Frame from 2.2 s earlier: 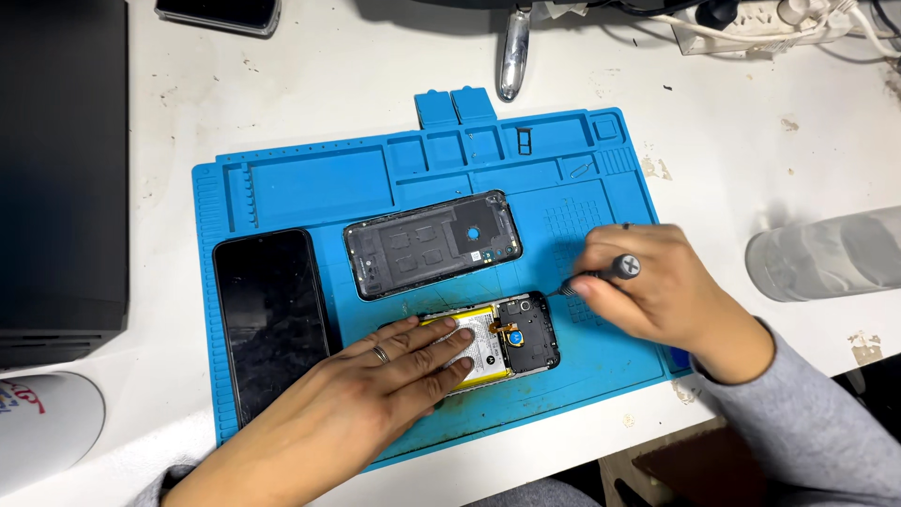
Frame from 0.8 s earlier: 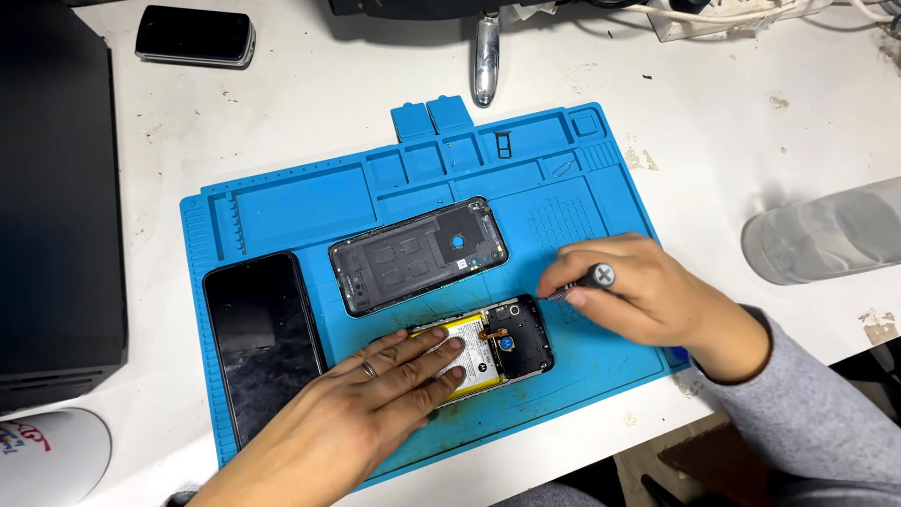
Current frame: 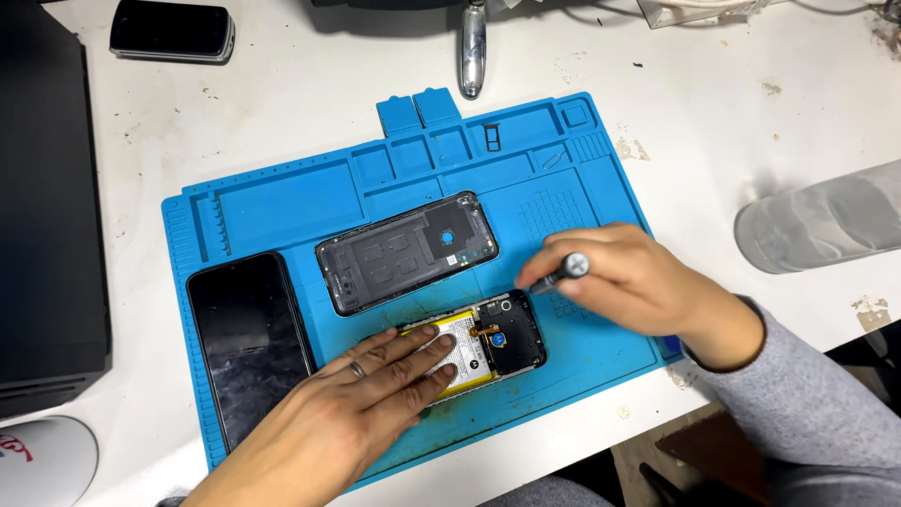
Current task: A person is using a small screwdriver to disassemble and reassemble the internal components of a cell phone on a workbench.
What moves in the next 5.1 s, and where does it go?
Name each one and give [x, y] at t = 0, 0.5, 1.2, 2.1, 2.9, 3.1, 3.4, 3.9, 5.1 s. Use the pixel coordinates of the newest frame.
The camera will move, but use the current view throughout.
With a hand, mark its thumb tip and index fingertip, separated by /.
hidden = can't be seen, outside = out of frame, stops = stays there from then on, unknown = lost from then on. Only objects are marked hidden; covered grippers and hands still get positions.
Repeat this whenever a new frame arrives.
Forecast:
small gray precision screwdriver: [549, 280] [550, 273] [536, 271] [591, 188] [643, 162] [660, 152] [659, 150] [649, 159] [631, 162]
left hand: [421, 421]/[448, 383] [420, 425]/[448, 384] [425, 424]/[454, 383] [407, 337]/[444, 310] [412, 137]/[420, 149] [413, 137]/[435, 145] [434, 126]/[434, 139] [524, 320]/[532, 324] [510, 360]/[500, 373]
right hand: [562, 282]/[526, 279] [527, 281]/[511, 268] [514, 282]/[541, 263] [585, 182]/[570, 187] [637, 151]/[620, 158] [647, 137]/[627, 151] [655, 130]/[635, 143] [638, 140]/[625, 155] [641, 143]/[619, 150]

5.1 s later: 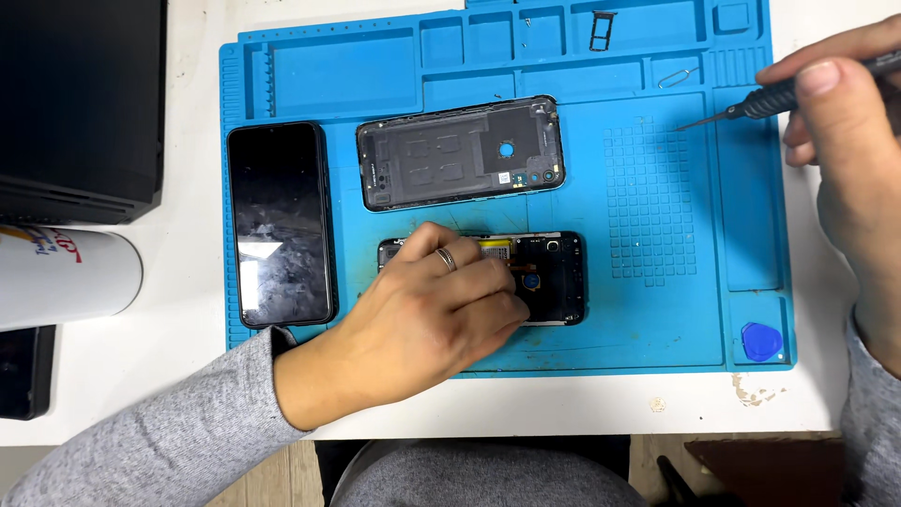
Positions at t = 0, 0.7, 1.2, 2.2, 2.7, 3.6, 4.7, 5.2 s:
small gray precision screwdriver: [791, 93] [798, 96] [795, 98] [602, 302] [613, 307] [610, 302] [590, 315] [646, 311]
left hand: [530, 302]/[515, 313] [523, 296]/[515, 314] [518, 297]/[527, 306] [401, 334]/[434, 317] [403, 331]/[433, 313] [401, 333]/[432, 316] [400, 334]/[432, 317] [396, 325]/[432, 317]
right hand: [821, 61]/[779, 73] [811, 63]/[774, 83] [818, 63]/[776, 77] [586, 315]/[584, 287] [594, 320]/[599, 292] [598, 316]/[610, 298] [545, 324]/[559, 313] [665, 327]/[671, 297]

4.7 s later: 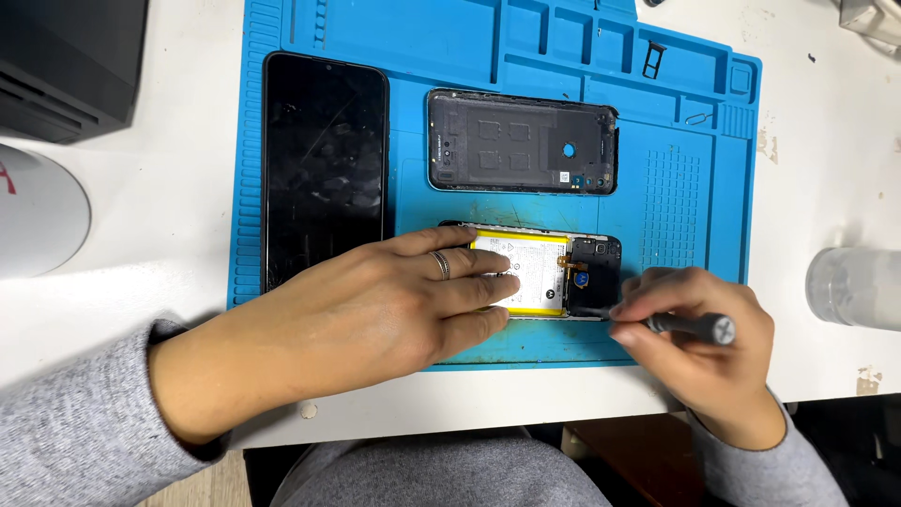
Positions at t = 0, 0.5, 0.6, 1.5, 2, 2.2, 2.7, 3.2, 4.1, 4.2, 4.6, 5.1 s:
small gray precision screwdriver: [664, 323] [698, 320] [693, 324] [667, 324] [659, 333] [662, 335] [657, 315] [653, 314] [655, 327] [661, 319] [653, 333] [641, 332]
left hand: [466, 331]/[504, 315] [452, 321]/[499, 314] [455, 322]/[500, 315] [456, 321]/[501, 314] [461, 322]/[499, 313] [460, 325]/[500, 316] [459, 323]/[498, 314] [464, 326]/[495, 316] [455, 319]/[490, 314] stops
right hand: [614, 328]/[630, 318] [729, 336]/[711, 310] [721, 338]/[707, 314] [675, 330]/[668, 312] [643, 334]/[661, 320] [625, 343]/[629, 332] [633, 306]/[644, 307] [630, 299]/[640, 309] [634, 321]/[672, 332] [642, 305]/[658, 304] [635, 335]/[672, 336] [639, 340]/[625, 319]

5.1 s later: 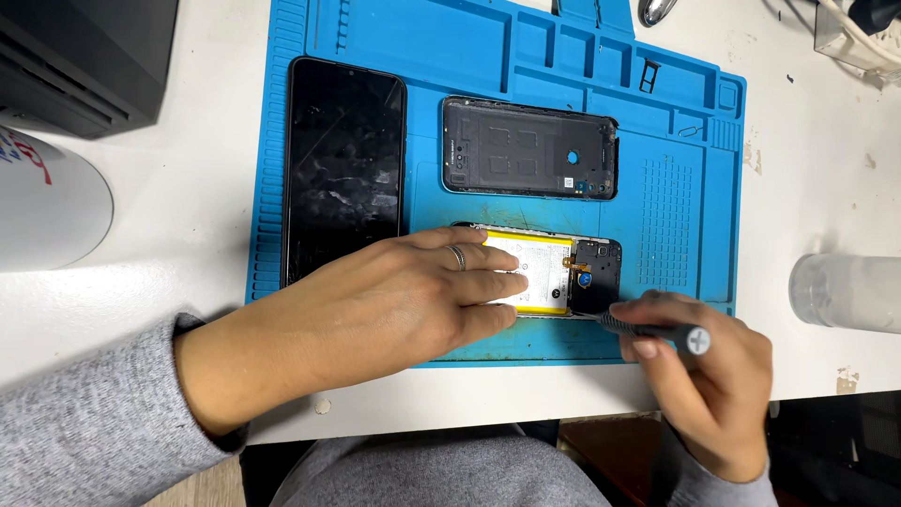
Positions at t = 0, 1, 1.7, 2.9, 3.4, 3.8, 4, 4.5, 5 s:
small gray precision screwdriver: [646, 330] [661, 331] [653, 338] [750, 321] [762, 332] [775, 335] [784, 337] [778, 322] [786, 327]
left hand: [463, 319]/[503, 314] [462, 315]/[492, 318] [477, 326]/[500, 323] [551, 140]/[555, 132] [557, 58]/[586, 61] [581, 54]/[607, 48] [614, 105]/[622, 130] [606, 299]/[608, 314] [636, 308]/[637, 322]
right hand: [645, 337]/[631, 318] [667, 313]/[660, 333] [648, 346]/[623, 324] [763, 306]/[729, 306] [768, 317]/[734, 319] [786, 319]/[738, 319] [794, 322]/[744, 314] [806, 314]/[759, 306] [801, 314]/[757, 310]

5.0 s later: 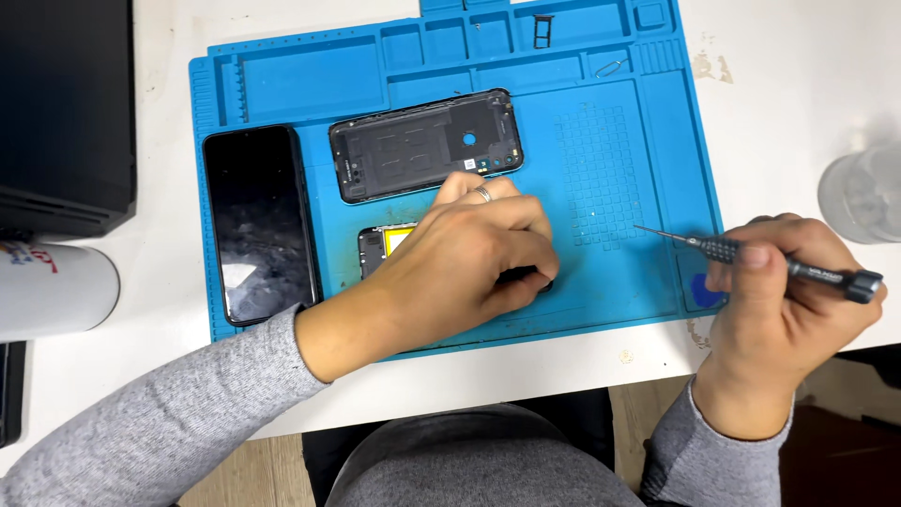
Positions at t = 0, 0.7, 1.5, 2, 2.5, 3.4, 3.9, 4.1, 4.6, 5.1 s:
small gray precision screwdriver: [760, 258] [758, 265] [754, 263] [755, 264] [773, 256] [648, 273] [647, 285] stops
left hand: [544, 273]/[540, 288] [556, 275]/[558, 284] [560, 271]/[555, 282] [563, 257]/[544, 279] [551, 261]/[555, 267] [453, 302]/[488, 285] [452, 304]/[487, 288] stops
right hand: [760, 238]/[733, 246] [752, 243]/[725, 247] [748, 240]/[721, 248] [748, 241]/[720, 246] [768, 248]/[755, 223] [649, 276]/[642, 258] [652, 288]/[644, 269] [650, 288]/[642, 269] [638, 290]/[637, 268] [644, 285]/[639, 267]

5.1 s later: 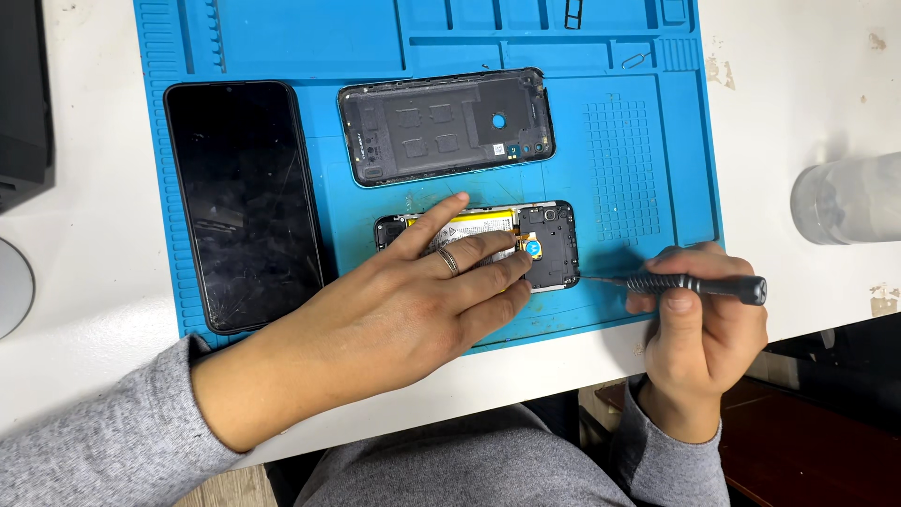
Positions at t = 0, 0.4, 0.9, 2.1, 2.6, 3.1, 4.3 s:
small gray precision screwdriver: [674, 284] [676, 284] [678, 289] [756, 304] [747, 298] [739, 301] [737, 302]
left hand: [487, 307]/[524, 293] [487, 307]/[524, 293] [489, 306]/[523, 292] [629, 294]/[577, 315] [593, 267]/[584, 280] [602, 271]/[599, 287] [596, 254]/[587, 280]
right hand: [686, 288]/[665, 267] [685, 288]/[670, 267] [687, 290]/[669, 270] [783, 307]/[749, 287] [776, 300]/[740, 283] [772, 302]/[736, 284] [768, 305]/[730, 284]

